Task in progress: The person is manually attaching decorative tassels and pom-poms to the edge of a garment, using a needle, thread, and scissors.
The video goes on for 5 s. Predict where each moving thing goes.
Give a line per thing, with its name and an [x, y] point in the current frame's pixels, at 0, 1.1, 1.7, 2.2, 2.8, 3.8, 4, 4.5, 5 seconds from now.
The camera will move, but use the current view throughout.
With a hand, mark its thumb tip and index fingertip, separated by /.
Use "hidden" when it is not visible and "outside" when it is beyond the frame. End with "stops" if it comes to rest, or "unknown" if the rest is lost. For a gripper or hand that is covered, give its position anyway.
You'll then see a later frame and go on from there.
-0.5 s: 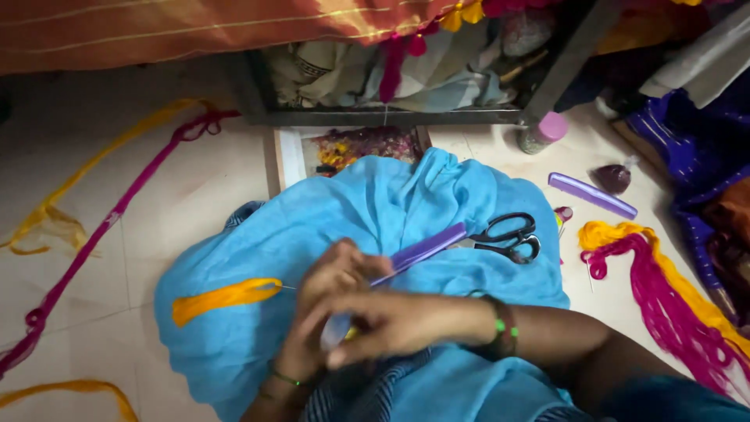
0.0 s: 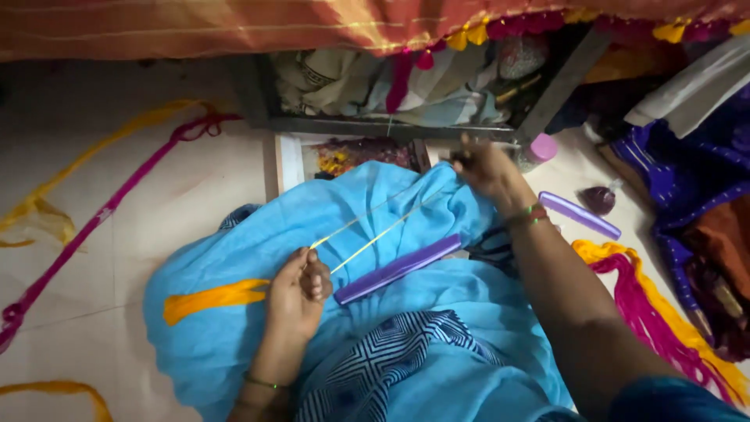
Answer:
small spool of gold thread: [464, 159] [459, 165] [341, 321] [467, 176] [340, 286] [377, 240] [446, 139] [377, 256] [446, 141]
loop of gold thread strands: [366, 244] [363, 242] [366, 245] [369, 247] hidden hidden [371, 236] [341, 216] [366, 240]
left hand: [305, 251]/[312, 260] [297, 247]/[306, 257] [334, 250]/[345, 263] [305, 253]/[312, 267] [351, 269]/[361, 277] [347, 258]/[355, 270] [309, 246]/[317, 257] [292, 242]/[303, 248] [306, 251]/[314, 263]
right hand: [466, 136]/[460, 138] [458, 140]/[456, 142] [342, 340]/[306, 301] [464, 157]/[463, 156] [355, 290]/[314, 262] [376, 251]/[339, 226] [447, 127]/[438, 119] [377, 240]/[358, 232] [439, 124]/[433, 121]

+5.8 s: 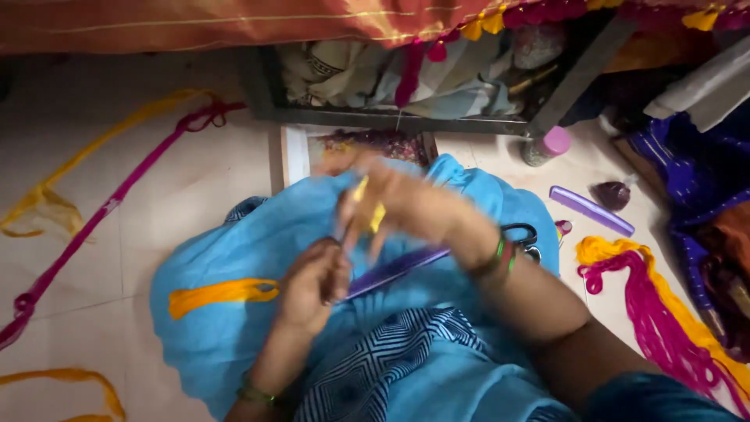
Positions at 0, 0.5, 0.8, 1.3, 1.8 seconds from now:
small spool of gold thread: [357, 191] [449, 187] [301, 331] [454, 164] [341, 290]
left hand: [325, 247]/[335, 262] [289, 242]/[300, 250] [331, 258]/[351, 239] [288, 246]/[300, 255] [346, 269]/[354, 264]
right hand: [357, 206]/[326, 175] [439, 174]/[437, 156] [318, 317]/[279, 287] [462, 150]/[456, 148] [345, 309]/[308, 283]

